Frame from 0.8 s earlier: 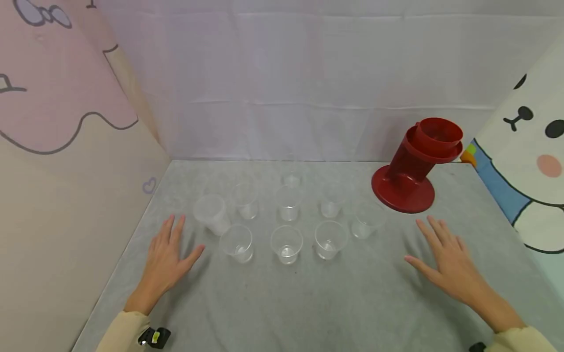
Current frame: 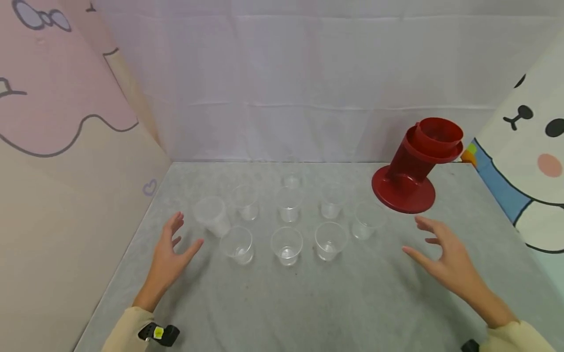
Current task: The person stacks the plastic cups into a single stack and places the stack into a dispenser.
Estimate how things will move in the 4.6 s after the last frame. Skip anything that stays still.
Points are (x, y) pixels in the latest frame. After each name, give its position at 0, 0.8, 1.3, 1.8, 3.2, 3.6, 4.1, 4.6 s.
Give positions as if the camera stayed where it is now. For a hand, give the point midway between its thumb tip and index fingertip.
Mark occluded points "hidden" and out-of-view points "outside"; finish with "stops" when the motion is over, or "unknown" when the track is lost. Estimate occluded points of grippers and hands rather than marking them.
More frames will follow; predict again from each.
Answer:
clear plastic cup: (366, 220) (366, 220) (366, 220) (366, 220) (374, 223) (377, 222) (380, 214) (380, 204)
left hand: (189, 226) (201, 217) (206, 215) stops
right hand: (405, 233) (392, 222) (382, 218) (375, 216) (378, 217) (381, 215) (385, 208) (381, 200)

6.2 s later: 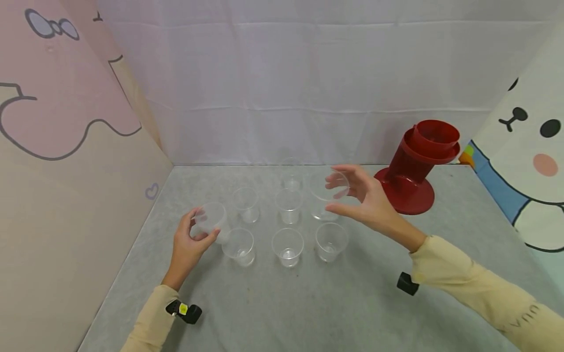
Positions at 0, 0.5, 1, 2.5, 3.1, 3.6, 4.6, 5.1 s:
clear plastic cup: (330, 194) (311, 193) (295, 192) (246, 196) (231, 195) (221, 195) (213, 200) (211, 205)
right hand: (329, 186) (312, 187) (294, 188) (240, 192) (225, 190) (214, 189) (204, 195) (206, 199)

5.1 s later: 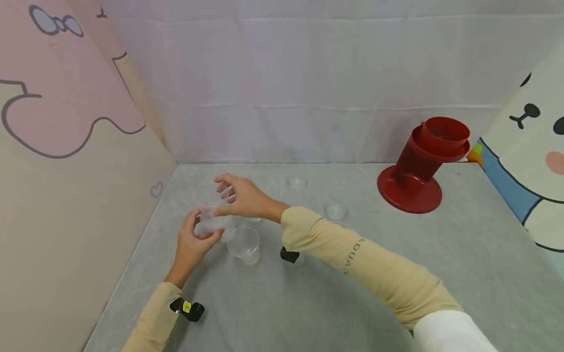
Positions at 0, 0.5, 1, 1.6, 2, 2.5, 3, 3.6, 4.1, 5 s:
clear plastic cup: (216, 203) (217, 206) (216, 212) stops
right hand: (211, 197) (212, 202) (215, 205) (216, 209) (220, 211) (224, 205) (232, 198) (248, 199) (262, 202) (289, 215)

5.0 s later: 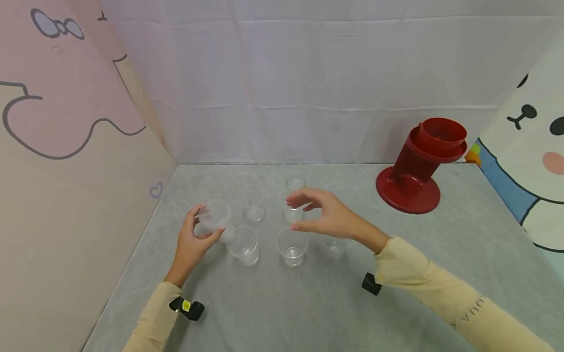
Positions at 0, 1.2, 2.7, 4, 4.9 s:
clear plastic cup: (334, 244) (334, 244) (335, 239) (335, 236) (337, 230)
right hand: (287, 215) (312, 227) (335, 235) (336, 235) (338, 226)

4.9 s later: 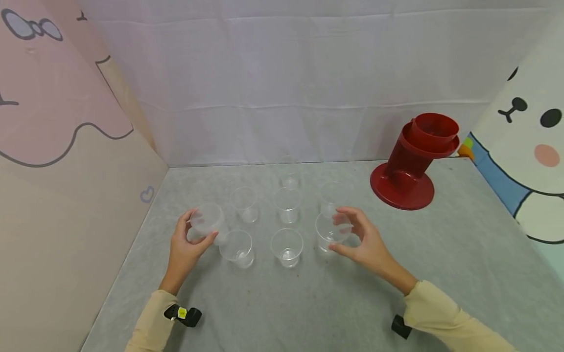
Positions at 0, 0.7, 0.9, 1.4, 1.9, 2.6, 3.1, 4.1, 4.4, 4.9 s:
clear plastic cup: (331, 234) (328, 226) (327, 225) (319, 222) (309, 219) (294, 214) (283, 212) (259, 208) (251, 206) (240, 204)
right hand: (333, 227) (329, 222) (328, 221) (320, 218) (310, 216) (294, 213) (282, 211) (258, 203) (251, 202) (236, 199)

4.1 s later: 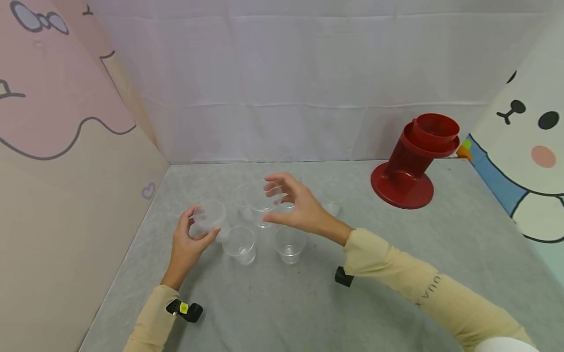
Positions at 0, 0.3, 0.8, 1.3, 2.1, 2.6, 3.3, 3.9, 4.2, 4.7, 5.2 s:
clear plastic cup: (264, 203) (256, 202) (244, 200) (236, 198) (219, 196) (212, 196) (209, 207) (210, 214) stops
right hand: (263, 198) (256, 198) (241, 195) (232, 193) (212, 189) (204, 189) (204, 201) (212, 212) (214, 215) (216, 215) (222, 210)

